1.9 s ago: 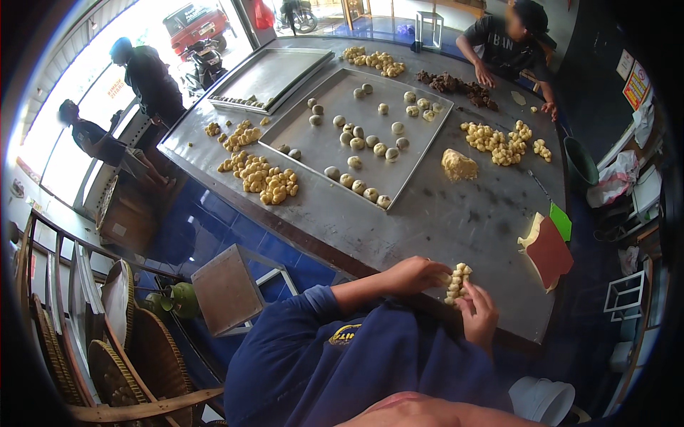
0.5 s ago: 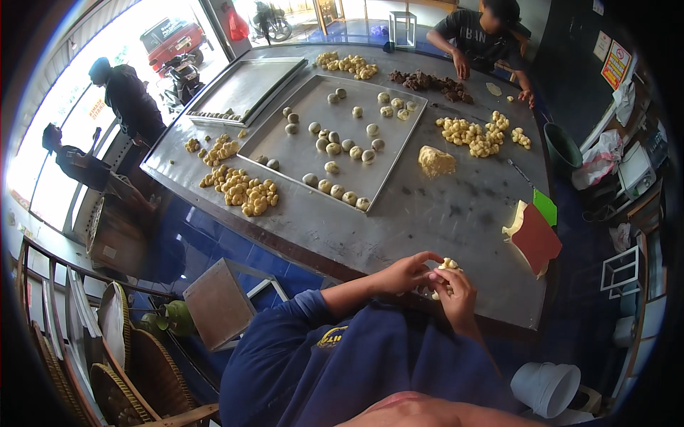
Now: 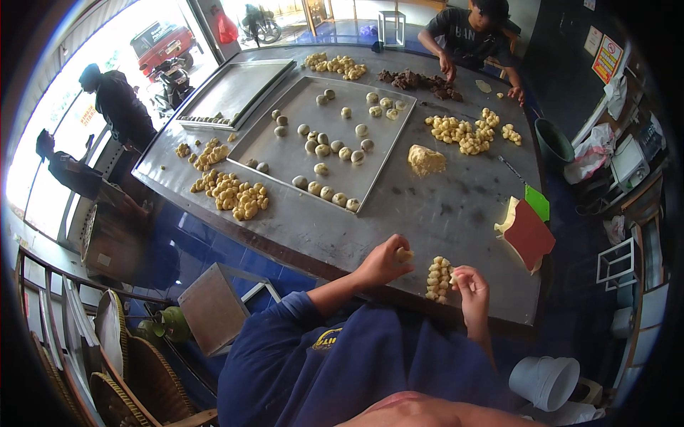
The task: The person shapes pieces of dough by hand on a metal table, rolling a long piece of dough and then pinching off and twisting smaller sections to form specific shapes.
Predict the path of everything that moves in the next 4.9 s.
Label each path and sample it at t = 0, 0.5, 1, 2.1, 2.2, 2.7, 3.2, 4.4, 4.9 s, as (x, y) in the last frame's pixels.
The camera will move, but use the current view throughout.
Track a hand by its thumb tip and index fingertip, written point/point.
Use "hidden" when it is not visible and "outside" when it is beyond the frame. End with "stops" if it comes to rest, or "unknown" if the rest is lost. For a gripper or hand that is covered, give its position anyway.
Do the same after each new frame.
long piece of yellow dough: (404, 254) (422, 267) hidden hidden hidden hidden hidden hidden (402, 261)
left hand: (411, 262)/(407, 249) (422, 277)/(430, 261) (415, 262)/(416, 257) (419, 266)/(419, 258) (413, 260)/(410, 252) (424, 282)/(432, 268) (431, 284)/(436, 278) (429, 280)/(432, 274) (407, 267)/(406, 252)
right hand: (456, 279)/(457, 271) (433, 283)/(435, 269) (442, 282)/(442, 278) (445, 286)/(444, 286) (457, 288)/(457, 286) (446, 290)/(448, 277) (446, 290)/(446, 286) (435, 286)/(436, 280) (471, 267)/(471, 261)

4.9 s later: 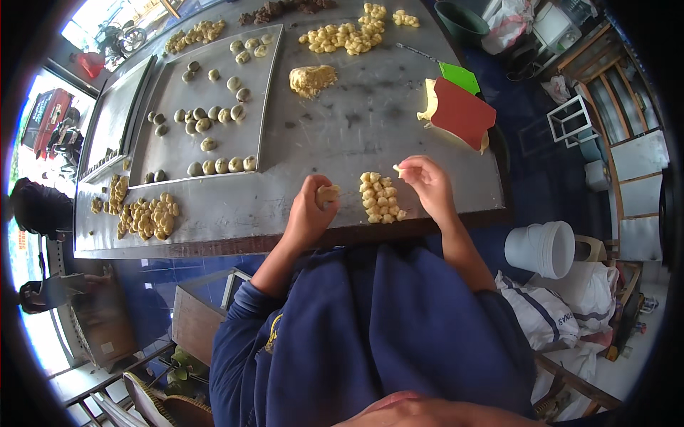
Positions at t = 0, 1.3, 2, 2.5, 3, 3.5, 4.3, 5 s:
long piece of yellow dough: (327, 195) (331, 198) (346, 193) (350, 200) (367, 208) hidden hidden hidden
left hand: (336, 199)/(327, 185) (338, 200)/(333, 187) (345, 195)/(343, 185) (352, 207)/(352, 192) (359, 205)/(363, 195) (342, 157)/(339, 150) (314, 144)/(318, 129) (348, 156)/(353, 149)
right hand: (407, 171)/(404, 164) (401, 185)/(399, 178) (382, 203)/(376, 199) (398, 201)/(398, 187) (378, 213)/(375, 205) (411, 211)/(410, 201) (339, 79)/(338, 79) (380, 160)/(379, 156)

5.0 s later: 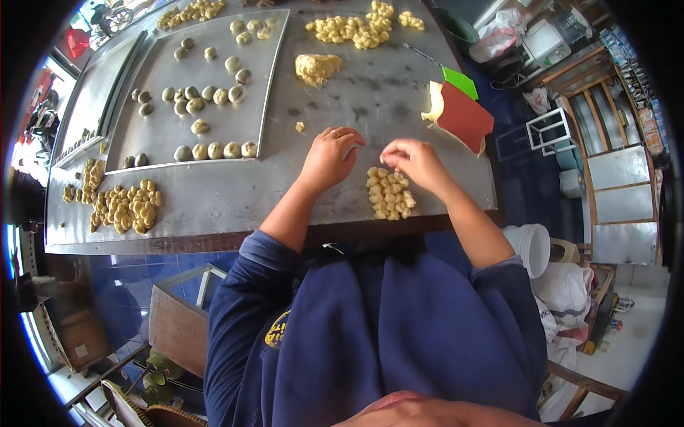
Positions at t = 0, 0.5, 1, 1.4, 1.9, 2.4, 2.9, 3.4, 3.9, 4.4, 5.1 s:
left hand: (353, 150)/(360, 143) (363, 172)/(374, 160) (365, 175)/(368, 168) (362, 150)/(364, 148) (356, 147)/(362, 140) (348, 140)/(356, 128) (376, 187)/(374, 180) (370, 167)/(377, 159) (362, 151)/(366, 139) (358, 154)/(362, 148) (376, 200)/(375, 191)
right hand: (385, 156)/(384, 152) (380, 173)/(380, 168) (381, 191)/(382, 187) (381, 200)/(382, 196) (381, 207)/(386, 203) (380, 158)/(382, 150) (330, 86)/(328, 84) (355, 109)/(354, 109) (391, 170)/(392, 166) (389, 185)/(387, 182) (393, 189)/(393, 183)

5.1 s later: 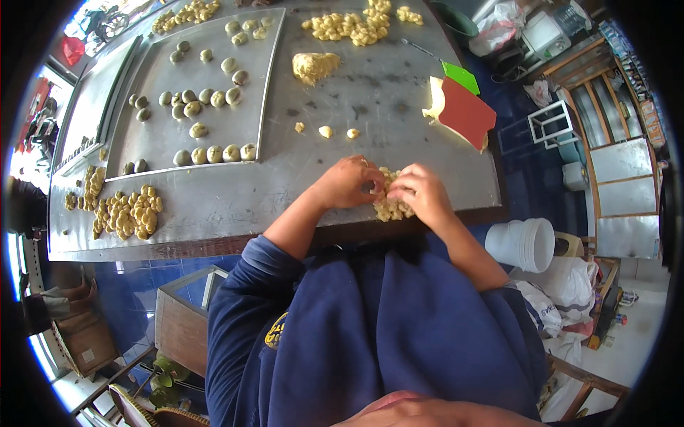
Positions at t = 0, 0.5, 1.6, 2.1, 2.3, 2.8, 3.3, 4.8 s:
left hand: (377, 199)/(376, 190) (369, 163)/(372, 159) (358, 164)/(358, 154) (375, 205)/(375, 194) (371, 196)/(370, 186) (362, 188)/(363, 180) (362, 191)/(367, 187) (321, 198)/(327, 195)
right hand: (394, 187)/(394, 180) (334, 76)/(330, 74) (401, 204)/(405, 197) (396, 214)/(395, 207) (404, 210)/(406, 204) (406, 205)/(404, 201) (399, 190)/(401, 186) (323, 89)/(326, 90)

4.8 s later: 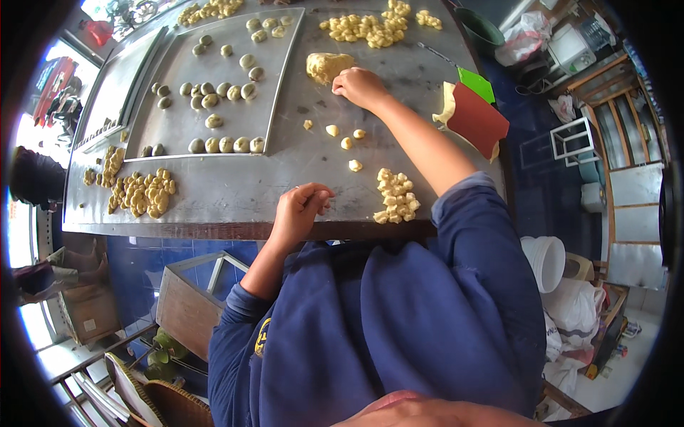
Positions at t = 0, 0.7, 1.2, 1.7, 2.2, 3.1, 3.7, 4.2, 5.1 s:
small yellow dough piece: hidden hidden hidden hidden (405, 177) (417, 180) (417, 158) stops
left hand: (323, 194)/(329, 191) (366, 193)/(367, 183) (381, 225)/(380, 213) (358, 203)/(363, 188) (356, 191)/(358, 183) (363, 182)/(368, 177) (379, 180)/(387, 175) (372, 172)/(376, 165) (368, 175)/(374, 168)
right hand: (337, 89)/(340, 90) (412, 180)/(412, 175) (415, 194)/(413, 190) (417, 199)/(418, 190) (406, 175)/(406, 166) (423, 170)/(417, 164) (407, 183)/(406, 174) (413, 176)/(413, 170) (422, 170)/(417, 165)

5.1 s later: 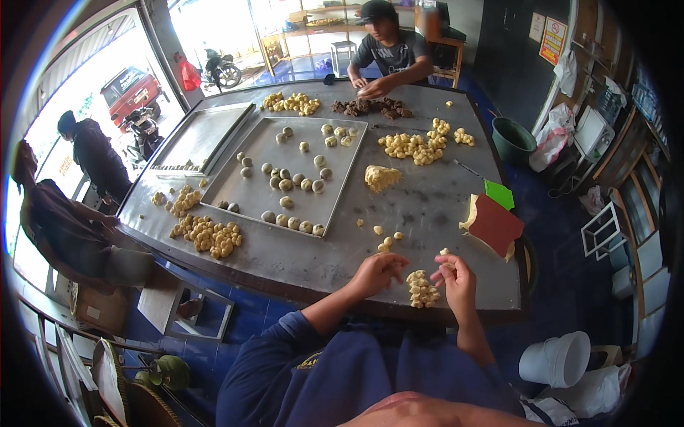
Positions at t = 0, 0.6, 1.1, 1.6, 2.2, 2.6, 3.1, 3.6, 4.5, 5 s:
left hand: (399, 267)/(406, 263) (410, 285)/(408, 278) (408, 269)/(412, 267) (405, 262)/(409, 257) (416, 284)/(419, 277) (413, 289)/(415, 283) (414, 269)/(413, 267) (411, 270)/(416, 264) (403, 280)/(403, 278) (398, 268)/(404, 263)
right hand: (443, 265)/(439, 261) (420, 279)/(423, 272) (435, 268)/(431, 266) (444, 265)/(440, 256) (438, 288)/(437, 278) (434, 290)/(434, 283) (440, 273)/(438, 269) (445, 268)/(441, 260) (442, 286)/(443, 278) (442, 267)/(438, 262)

